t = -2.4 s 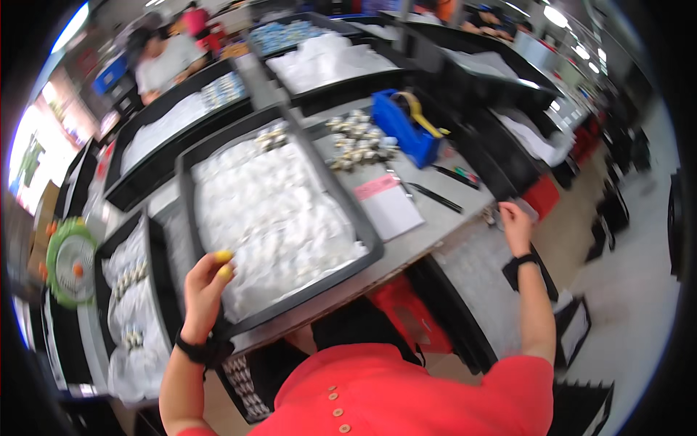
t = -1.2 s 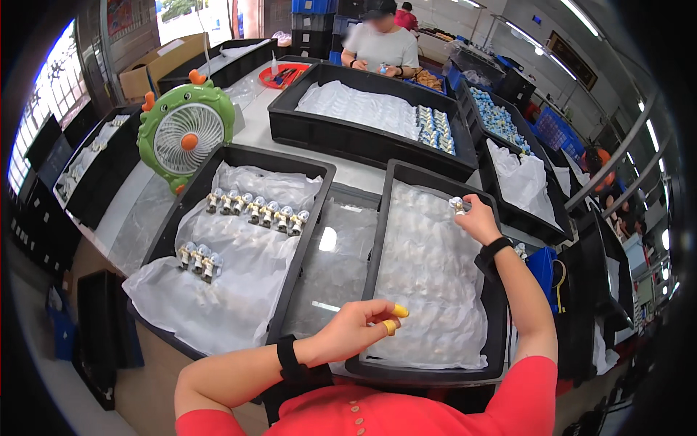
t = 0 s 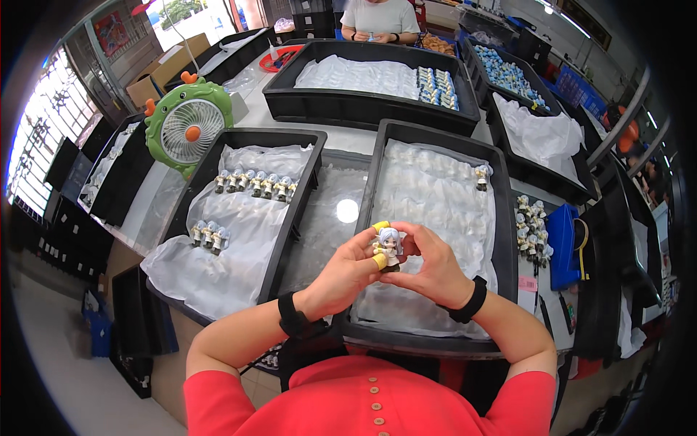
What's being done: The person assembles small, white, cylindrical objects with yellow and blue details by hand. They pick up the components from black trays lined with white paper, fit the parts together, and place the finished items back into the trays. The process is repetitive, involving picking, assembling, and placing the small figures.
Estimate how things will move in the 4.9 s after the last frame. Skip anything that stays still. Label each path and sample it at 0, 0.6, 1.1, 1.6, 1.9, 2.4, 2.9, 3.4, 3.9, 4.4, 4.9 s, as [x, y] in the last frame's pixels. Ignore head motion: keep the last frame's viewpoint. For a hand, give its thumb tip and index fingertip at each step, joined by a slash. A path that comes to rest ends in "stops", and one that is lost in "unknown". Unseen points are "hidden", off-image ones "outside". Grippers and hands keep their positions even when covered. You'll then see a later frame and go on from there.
left hand: [387, 256]/[395, 227] [383, 254]/[391, 230] [382, 255]/[390, 230] [382, 258]/[389, 225] [388, 259]/[384, 222] [388, 258]/[383, 221] [387, 254]/[385, 223] [387, 263]/[384, 218] [375, 244]/[380, 217] [380, 245]/[390, 224] [374, 234]/[402, 228]
right hand: [385, 278]/[393, 225] [388, 282]/[393, 228] [387, 281]/[392, 227] [392, 278]/[391, 225] [396, 270]/[388, 222] [396, 271]/[387, 221] [396, 263]/[389, 221] [389, 275]/[392, 219] [392, 269]/[397, 217] [388, 273]/[399, 215] [380, 297]/[402, 211]

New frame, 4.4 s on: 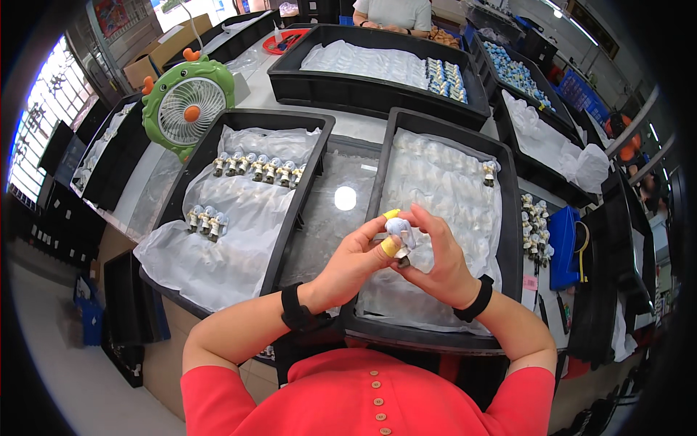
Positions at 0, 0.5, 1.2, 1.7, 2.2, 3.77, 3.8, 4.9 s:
small white figurine with pale blue hair: [400, 240] [397, 250] [397, 247] [393, 245] [393, 240] [389, 235] [387, 234] [240, 218]
left hand: [392, 238]/[401, 216] [387, 226]/[414, 221] [384, 222]/[414, 222] [391, 233]/[402, 213] [388, 235]/[395, 211] [409, 239]/[400, 207] [409, 239]/[399, 206] [241, 220]/[234, 207]
right hand: [397, 266]/[413, 207] [389, 290]/[420, 203] [390, 292]/[420, 201] [402, 263]/[404, 213] [403, 257]/[400, 229] [403, 260]/[410, 241] [403, 262]/[409, 242] [418, 248]/[415, 236]

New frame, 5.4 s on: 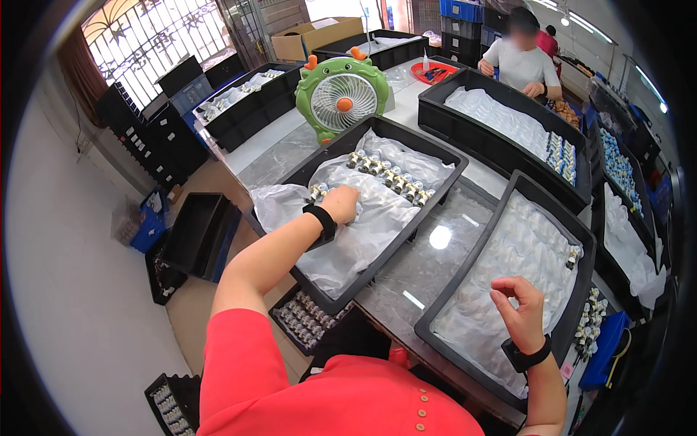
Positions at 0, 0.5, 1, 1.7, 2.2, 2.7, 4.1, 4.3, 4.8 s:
small white figurine with pale blue hair: [573, 256] [573, 256] [573, 256] [573, 256] [573, 256] [573, 256] [487, 274] [479, 273] [478, 272]
left hand: [349, 212]/[348, 203] [347, 215]/[355, 200] [348, 215]/[354, 199] [429, 250]/[447, 214] unknown
right hand: [497, 294]/[497, 285] [491, 294]/[493, 287] [493, 294]/[494, 286] [490, 296]/[490, 287] [487, 293]/[487, 285] [505, 275]/[504, 271] [482, 292]/[496, 257] [475, 302]/[495, 256] [474, 299]/[491, 255]

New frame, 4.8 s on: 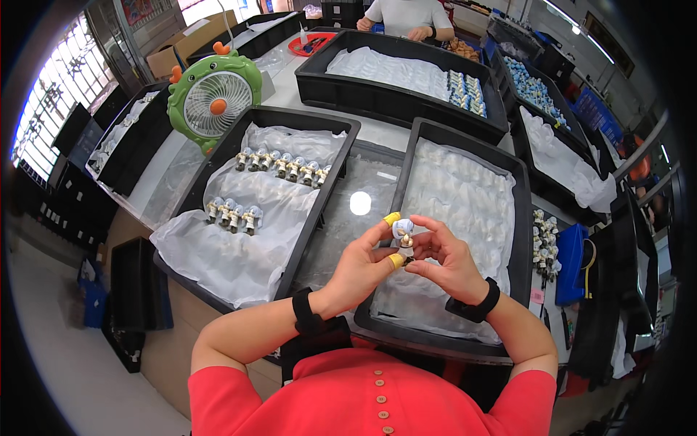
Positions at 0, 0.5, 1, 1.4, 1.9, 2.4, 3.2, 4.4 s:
left hand: [403, 257]/[399, 216] [402, 255]/[397, 219] [402, 252]/[398, 212] [398, 250]/[397, 205] [405, 255]/[402, 210] [401, 245]/[401, 211] [395, 235]/[405, 214] [390, 231]/[404, 225]

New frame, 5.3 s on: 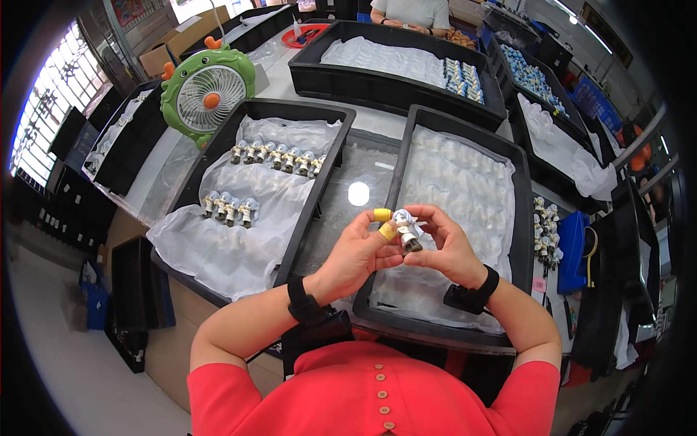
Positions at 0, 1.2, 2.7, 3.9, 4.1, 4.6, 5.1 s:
small white figurine with pale blue hair: [407, 230] [406, 238] [404, 238] [389, 236] [283, 183] [266, 217] [269, 209]
left hand: [389, 223]/[393, 218] [394, 231]/[410, 230] [390, 223]/[414, 222] [387, 220]/[397, 207] [301, 183]/[292, 172] [273, 213]/[259, 201] [264, 221]/[262, 201]
right hand: [406, 260]/[407, 210] [403, 268]/[414, 212] [406, 266]/[416, 196] [415, 271]/[419, 215] [423, 264]/[429, 208] [423, 258]/[428, 213] [425, 253]/[424, 216]

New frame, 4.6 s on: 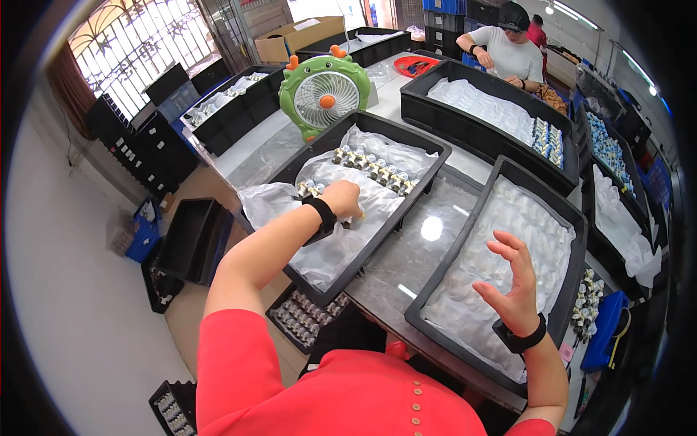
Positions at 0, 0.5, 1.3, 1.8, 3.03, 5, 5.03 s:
white tissue paper sheet: [500, 272] [500, 272] [500, 272] [500, 272] [522, 242] [536, 218] [536, 218]
left hand: [357, 216]/[347, 202] [346, 220]/[350, 203] [338, 217]/[342, 198] [430, 274]/[444, 250] [456, 305]/[484, 285] [479, 261]/[488, 258] [479, 265]/[489, 262]
right hand: [478, 286]/[492, 247] [480, 282]/[488, 249] [565, 303]/[566, 290] [558, 307]/[563, 299] [550, 245]/[551, 249] [446, 314]/[441, 298] [446, 317]/[444, 299]

